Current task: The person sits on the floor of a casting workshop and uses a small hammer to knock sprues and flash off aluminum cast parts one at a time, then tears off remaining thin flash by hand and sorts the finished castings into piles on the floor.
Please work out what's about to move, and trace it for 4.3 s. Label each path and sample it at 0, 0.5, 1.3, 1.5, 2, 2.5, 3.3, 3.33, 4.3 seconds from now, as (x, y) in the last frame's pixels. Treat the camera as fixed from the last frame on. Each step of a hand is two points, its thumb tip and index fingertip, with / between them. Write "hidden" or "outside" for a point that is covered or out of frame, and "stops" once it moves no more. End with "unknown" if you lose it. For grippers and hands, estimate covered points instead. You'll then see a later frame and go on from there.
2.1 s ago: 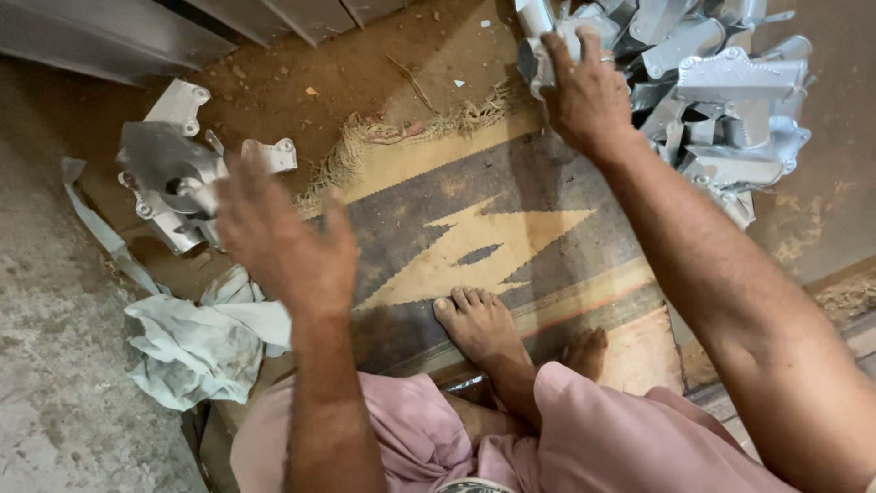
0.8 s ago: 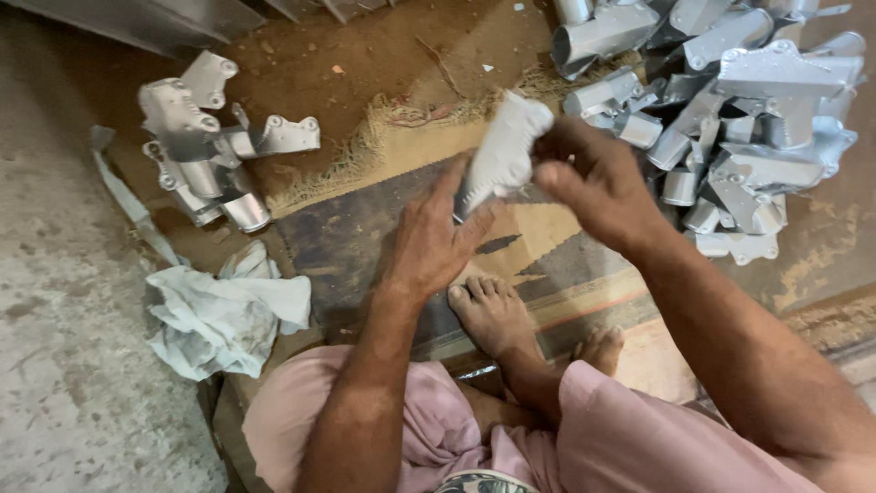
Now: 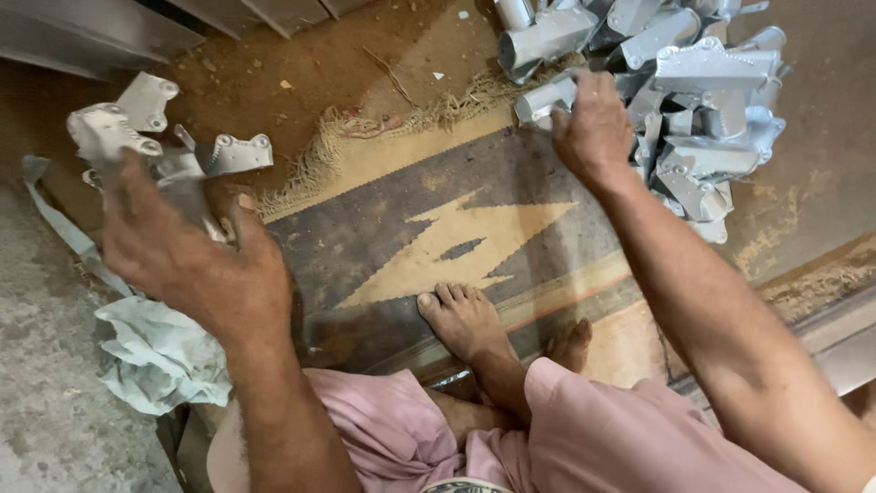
silver aluminum socket bracket: (315, 204) (112, 142) stops
silver aluminum socket bracket: (547, 100) (432, 176) (451, 223) (313, 169) (227, 222) stops
silver aluminum socket bracket: (537, 132) (537, 132) (537, 132) (537, 132) (486, 155) (445, 225) (360, 194) (328, 186) (247, 87)
silver aluminum socket bracket: (547, 41) (547, 41) (547, 41) (547, 41) (547, 41) (547, 41) (547, 41) (547, 41) (407, 173)
left hand: (246, 185)/(179, 160) (428, 195)/(415, 161) (439, 210)/(426, 171) (330, 192)/(302, 152) (445, 232)/(393, 139) (469, 249)/(436, 172) (354, 197)/(343, 166) (328, 194)/(314, 161) (371, 197)/(416, 177)
right hand: (541, 96)/(564, 64) (461, 197)/(458, 183) (459, 215)/(463, 206) (491, 171)/(479, 129) (518, 136)/(520, 118) (473, 194)/(475, 169) (456, 152)/(441, 92) (469, 117)/(446, 61) (437, 234)/(447, 183)

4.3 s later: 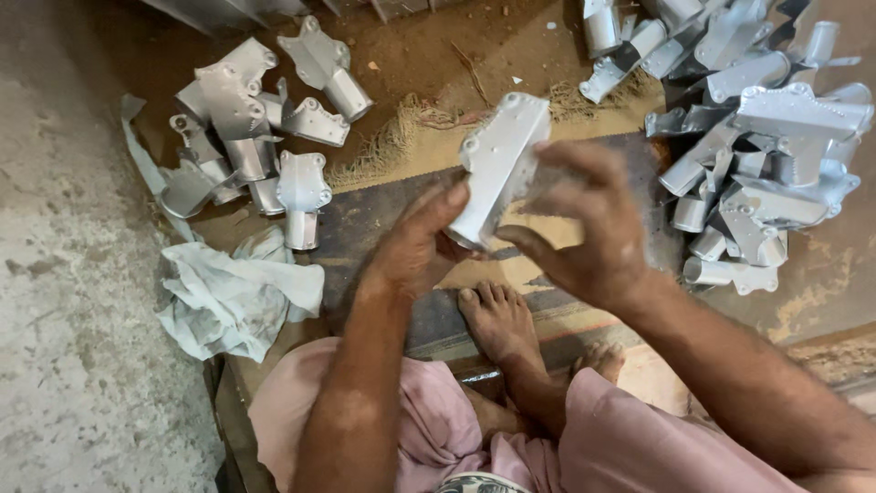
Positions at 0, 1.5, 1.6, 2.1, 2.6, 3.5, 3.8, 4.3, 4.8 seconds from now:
silver aluminum socket bracket: (500, 167) (505, 228) (486, 219) (200, 222) (200, 222) (200, 222) (200, 222) hidden hidden
silver aluminum socket bracket: (623, 59) (623, 59) (623, 59) (627, 51) (466, 146) (530, 213) (486, 205) (162, 188) (194, 240)
silver aluminum socket bracket: (600, 26) (600, 26) (600, 26) (600, 26) (600, 26) (600, 26) (600, 26) outside (435, 170)
left hand: (458, 185)/(493, 174) (504, 209)/(496, 192) (483, 200)/(472, 180) (355, 150)/(260, 119) (482, 174)/(472, 157) (510, 202)/(493, 153) (470, 189)/(455, 155) (246, 127)/(124, 107) (425, 134)/(424, 126)
right hand: (516, 231)/(541, 182) (509, 224)/(504, 209) (497, 213)/(496, 190) (620, 63)/(615, 63) (521, 183)/(512, 150) (544, 177)/(534, 172) (503, 172)/(494, 149) (608, 0)/outside (497, 229)/(490, 208)

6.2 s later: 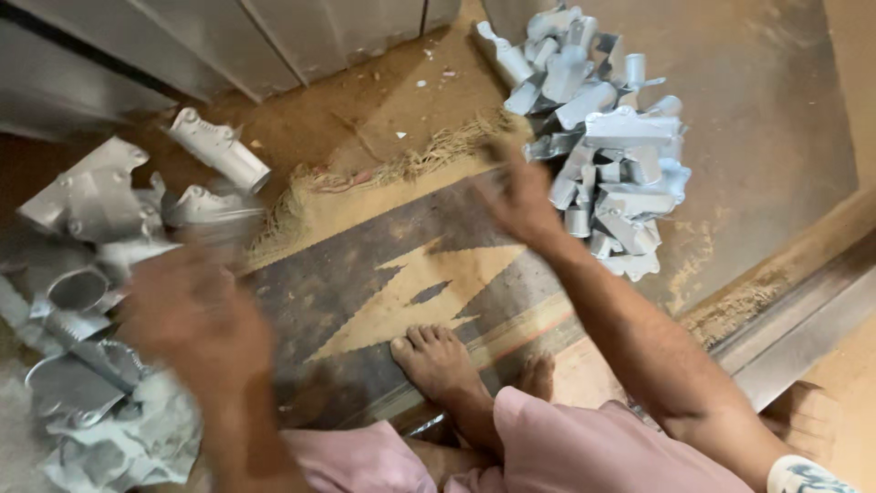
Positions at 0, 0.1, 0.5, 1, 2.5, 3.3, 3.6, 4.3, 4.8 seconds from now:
silver aluminum socket bracket: (212, 240) (80, 238) (48, 324) stops
silver aluminum socket bracket: (632, 133) (632, 133) (616, 130) (384, 234) (33, 271) (38, 150) stops
silver aluminum socket bracket: (550, 147) (550, 147) (550, 147) (550, 147) (560, 144) (390, 234) (391, 245) (422, 272) (255, 266)
left hand: (225, 270)/(209, 244) (120, 287)/(75, 267) (372, 241)/(354, 222) (353, 233)/(391, 229) (85, 272)/outside (381, 235)/(406, 224) (373, 234)/(413, 234) (413, 262)/(395, 224) (194, 255)/(73, 254)
right hand: (475, 177)/(486, 137) (555, 131)/(582, 86) (614, 160)/(640, 126) (429, 291)/(426, 242) (516, 163)/(512, 139) (430, 243)/(419, 195) (432, 269)/(415, 242) (438, 248)/(430, 234) (552, 146)/(589, 121)

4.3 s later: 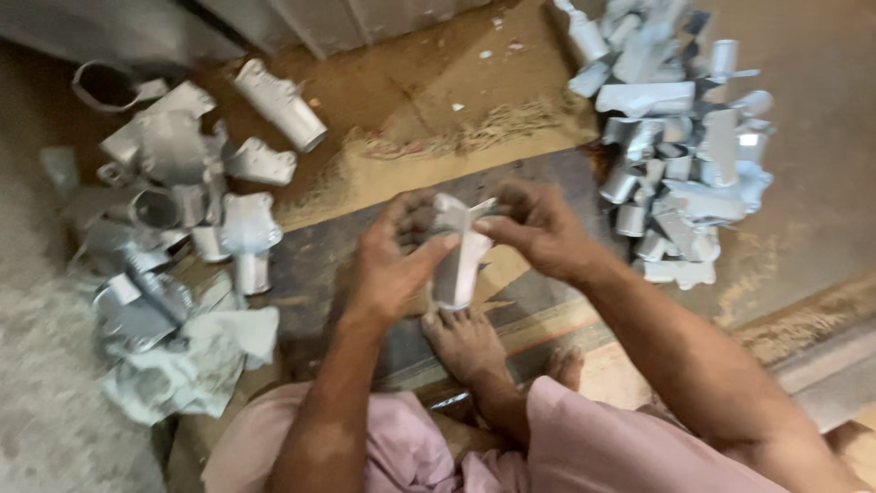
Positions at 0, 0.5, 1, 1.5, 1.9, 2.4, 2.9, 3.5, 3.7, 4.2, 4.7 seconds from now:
silver aluminum socket bracket: (461, 251) (293, 223) (29, 179) (29, 179) (29, 179) (29, 179) (29, 179) (29, 179) (29, 179) (29, 179) hidden
silver aluminum socket bracket: (628, 163) (629, 169) (458, 228) (437, 220) (467, 215) (421, 239) (272, 181) (24, 86) stops
silver aluminum socket bracket: hidden hidden (591, 153) (591, 153) (591, 153) (591, 153) (584, 150) (421, 269) (414, 264) (439, 251) (44, 145)
left hand: (452, 239)/(438, 199) (243, 207)/(135, 192) (450, 214)/(438, 180) (414, 199)/(443, 191) (473, 233)/(453, 184) (404, 226)/(396, 196) (288, 187)/(227, 167) (423, 203)/(432, 202) (385, 200)/(410, 196) (444, 229)/(437, 186) (142, 217)/(4, 225)
right hand: (479, 228)/(472, 213) (615, 134)/(661, 109) (481, 207)/(478, 177) (472, 260)/(458, 227) (492, 216)/(479, 194) (479, 213)/(473, 183) (593, 151)/(606, 144) (452, 257)/(462, 241) (460, 267)/(440, 234) (468, 233)/(459, 217) (600, 112)/(643, 67)

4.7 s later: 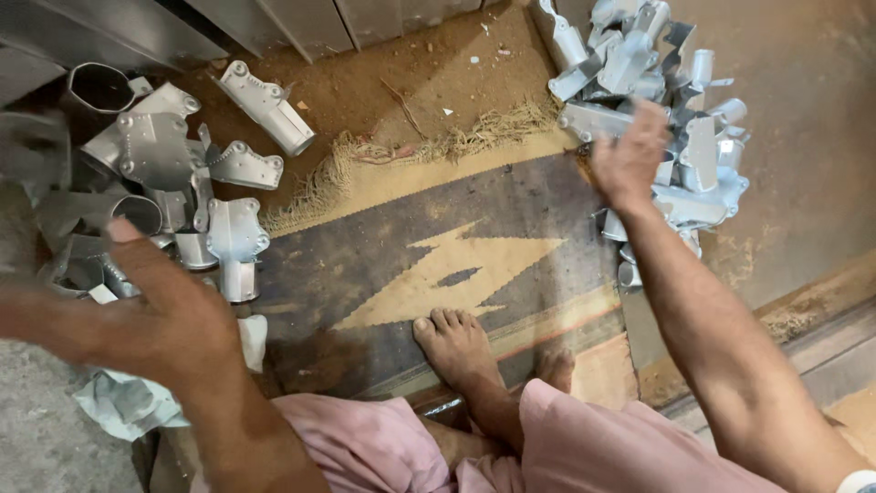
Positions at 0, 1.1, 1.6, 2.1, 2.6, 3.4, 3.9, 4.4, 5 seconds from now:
silver aluminum socket bracket: (30, 151) (21, 123) stops
silver aluminum socket bracket: (598, 123) (436, 220) (472, 229) (379, 216) (95, 262) stops
silver aluminum socket bracket: (626, 204) (626, 204) (626, 204) (626, 204) (612, 183) (452, 212) (479, 222) (437, 247) (239, 232)
left hand: (131, 225)/outside (422, 210)/(427, 184) (476, 249)/(444, 190) (368, 230)/(361, 194) (318, 208)/(259, 172) (416, 209)/(453, 232) (461, 227)/(445, 191) (430, 238)/(418, 204) (275, 212)/(186, 180)
right hand: (590, 119)/(632, 76) (462, 261)/(455, 225) (482, 217)/(472, 204) (476, 227)/(480, 186) (621, 169)/(628, 141) (466, 252)/(457, 222) (491, 196)/(482, 180) (473, 229)/(465, 196) (682, 170)/(727, 130)

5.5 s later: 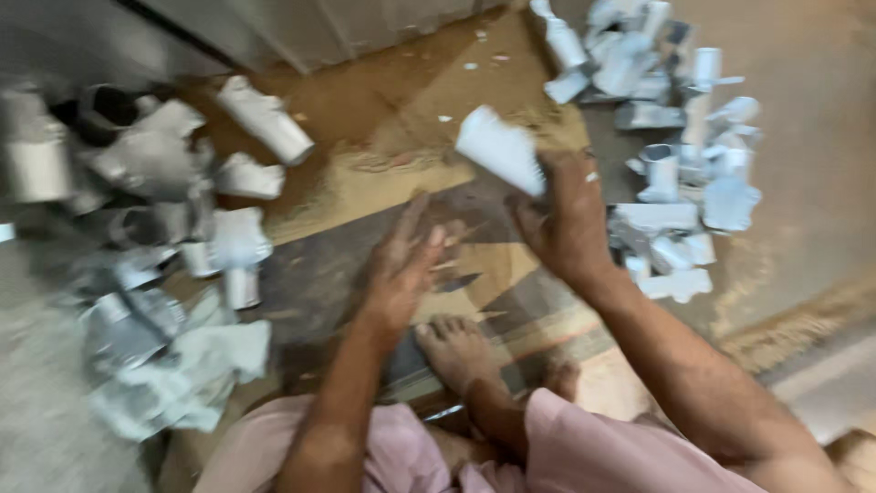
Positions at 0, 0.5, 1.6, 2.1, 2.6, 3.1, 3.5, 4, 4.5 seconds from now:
silver aluminum socket bracket: (501, 151) (411, 230) hidden hidden outside outside outside outside hidden
silver aluminum socket bracket: (650, 249) (650, 249) (650, 249) (639, 240) (436, 238) (412, 223) (446, 263) (57, 202) hidden
left hand: (431, 229)/(429, 200) (385, 213)/(429, 215) (275, 237)/(244, 215) (226, 236)/(140, 226) (421, 223)/(442, 218) (422, 221)/(426, 209) (450, 250)/(440, 201) (233, 234)/(239, 188) (288, 245)/(254, 198)
right hand: (513, 203)/(534, 158) (449, 270)/(430, 236) (495, 225)/(500, 187) (642, 229)/(647, 205) (476, 220)/(464, 189) (471, 267)/(453, 226) (483, 232)/(477, 220) (523, 208)/(529, 174) (632, 234)/(656, 201)

